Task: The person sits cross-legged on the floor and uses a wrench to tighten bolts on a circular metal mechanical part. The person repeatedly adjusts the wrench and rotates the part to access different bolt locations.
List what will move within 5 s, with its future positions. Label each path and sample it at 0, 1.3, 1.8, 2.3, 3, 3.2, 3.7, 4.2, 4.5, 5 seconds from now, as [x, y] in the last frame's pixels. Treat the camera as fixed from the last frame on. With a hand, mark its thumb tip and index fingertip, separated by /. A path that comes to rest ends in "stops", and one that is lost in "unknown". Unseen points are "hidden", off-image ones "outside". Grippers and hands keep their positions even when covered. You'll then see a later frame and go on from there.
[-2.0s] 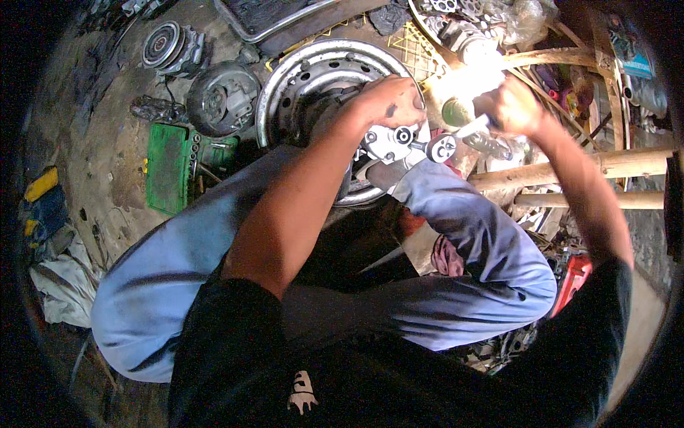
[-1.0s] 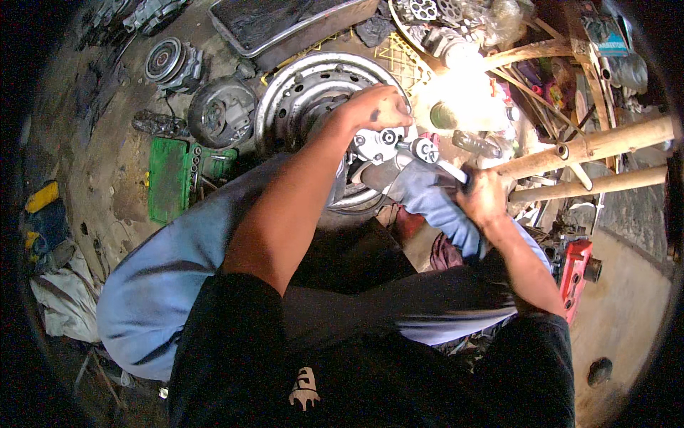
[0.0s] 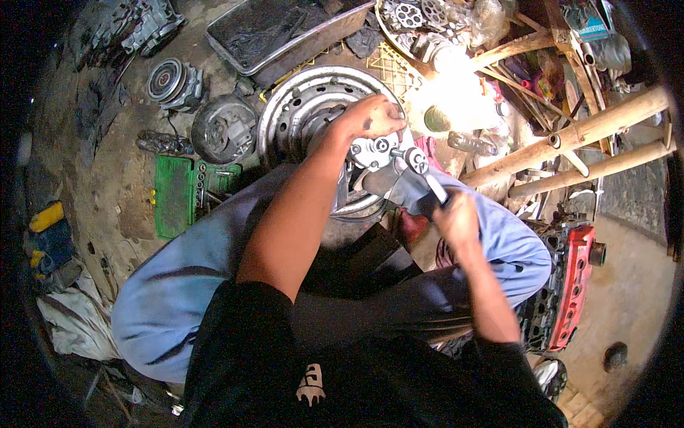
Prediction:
chrome ratchet wrench with black grip: [436, 188] [436, 183] [451, 131] [438, 120] [450, 191] [430, 186] [415, 181] [406, 188] [415, 182] [402, 179]
left hand: [403, 124]/[391, 130] [396, 121]/[387, 123] [398, 119]/[391, 121] [397, 116]/[388, 117] [396, 109]/[392, 112] [393, 109]/[390, 113] [398, 113]/[389, 113] stops
right hand: [437, 208]/[442, 198] [436, 202]/[442, 195] [463, 128]/[458, 116] [456, 107]/[452, 96] [456, 200]/[439, 226] [436, 197]/[416, 225] [413, 197]/[404, 206] [402, 196]/[375, 211] [416, 193]/[393, 221] [401, 191]/[380, 213]

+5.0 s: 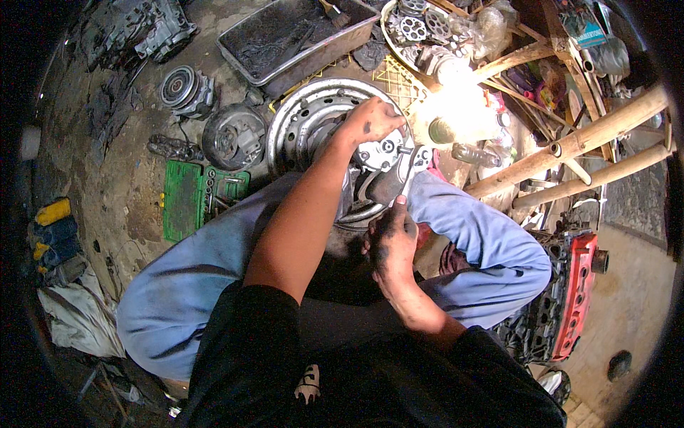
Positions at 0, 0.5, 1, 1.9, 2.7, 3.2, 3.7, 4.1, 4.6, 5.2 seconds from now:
chrome ratchet wrench with black grip: [406, 187] [398, 182] [400, 183] [406, 186] [449, 181] [449, 158] [439, 188] [438, 111] [412, 193] [453, 151]
right hand: [405, 198]/[385, 220] [391, 184]/[359, 204] [400, 189]/[368, 210] [404, 194]/[385, 225] [459, 203]/[450, 190] [474, 177]/[466, 163] [443, 210]/[440, 196] [459, 95]/[449, 86] [404, 218]/[410, 216] [467, 159]/[458, 141]

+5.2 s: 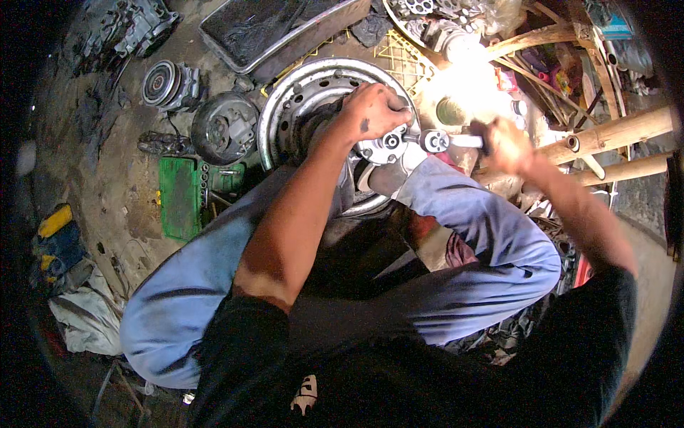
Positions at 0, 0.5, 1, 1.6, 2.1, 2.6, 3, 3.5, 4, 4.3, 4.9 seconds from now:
chrome ratchet wrench with black grip: [466, 141] [467, 138] [451, 179] [450, 105] [437, 188] [452, 109] [464, 160] [459, 186] [432, 185] [422, 187] [413, 182]
right hand: [482, 150]/[472, 130] [491, 147]/[483, 130] [446, 201]/[450, 191] [455, 73]/[452, 65] [424, 207]/[434, 204] [462, 80]/[458, 72] [478, 179]/[489, 159] [468, 200]/[456, 227] [436, 202]/[427, 222] [422, 203]/[409, 215] [410, 193]/[391, 217]

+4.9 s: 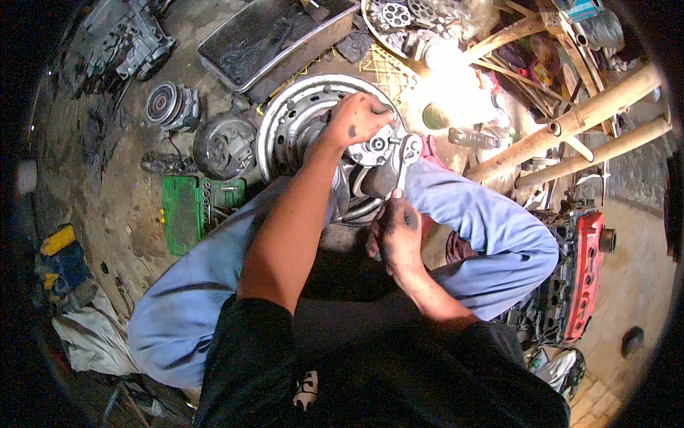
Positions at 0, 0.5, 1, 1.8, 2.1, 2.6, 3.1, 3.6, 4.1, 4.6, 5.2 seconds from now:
chrome ratchet wrench with black grip: [402, 180] [443, 167] [444, 112] [437, 177] [446, 127] [436, 172] [445, 174] [440, 109] [409, 191] [450, 157] [448, 139]
right hand: [399, 191]/[384, 216] [442, 179]/[440, 166] [458, 115]/[443, 95] [436, 185]/[436, 180] [453, 128]/[445, 104] [434, 183]/[437, 172] [449, 188]/[449, 175] [457, 98]/[447, 89] [393, 199]/[396, 207] [458, 168]/[453, 153] [467, 141]/[457, 128]

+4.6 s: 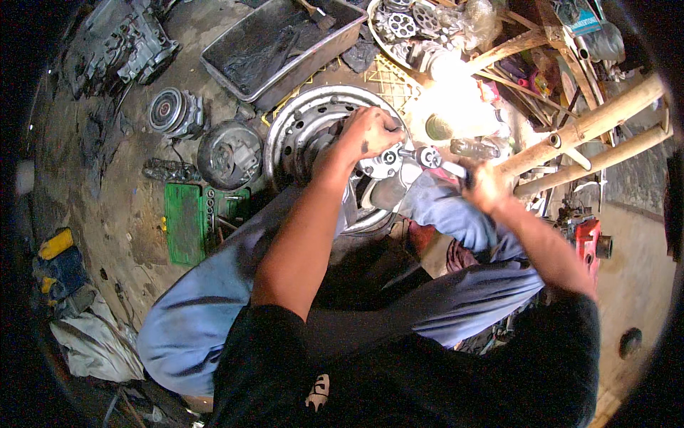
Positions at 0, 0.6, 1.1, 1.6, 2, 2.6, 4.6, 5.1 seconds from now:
chrome ratchet wrench with black grip: [454, 169] [453, 151] [435, 193] [430, 116] [451, 176] [457, 166] [455, 148] [434, 187]
right hand: [462, 180]/[458, 165] [472, 153]/[462, 140] [429, 214]/[434, 203] [434, 91]/[426, 84] [468, 196]/[467, 181] [472, 180]/[468, 162] [465, 144]/[462, 133] [432, 208]/[440, 201]

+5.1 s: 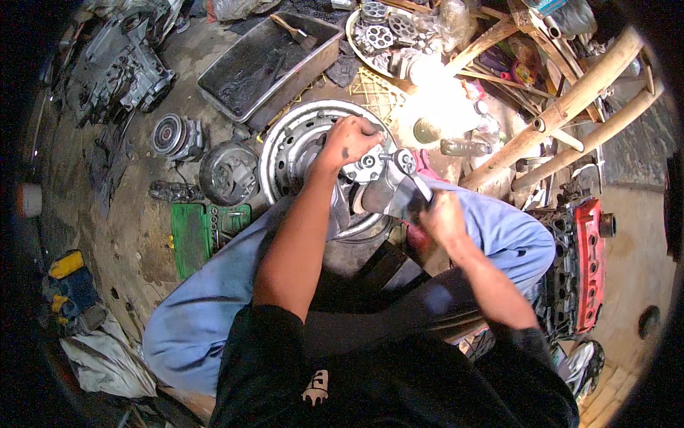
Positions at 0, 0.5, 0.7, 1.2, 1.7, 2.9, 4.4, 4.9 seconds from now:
chrome ratchet wrench with black grip: [422, 187] [401, 122] [429, 132] [427, 174] hidden [428, 214] [396, 203] [432, 133]
round silver metal compressor body: [363, 164] [363, 167] [362, 164] [366, 156] [390, 150] [381, 156] [358, 165] [364, 167]
left hand: [381, 139]/[375, 138] [382, 137]/[375, 138] [376, 132]/[377, 137] [353, 145]/[357, 158] [386, 156]/[383, 158] [399, 165]/[389, 153] [372, 135]/[363, 136] [374, 136]/[366, 137]
right hand: [422, 208]/[430, 201] [407, 96]/[407, 89] [445, 114]/[444, 106] [433, 193]/[437, 188] [402, 245]/[405, 228] [419, 209]/[418, 208] [392, 239]/[394, 229] [458, 126]/[452, 118]

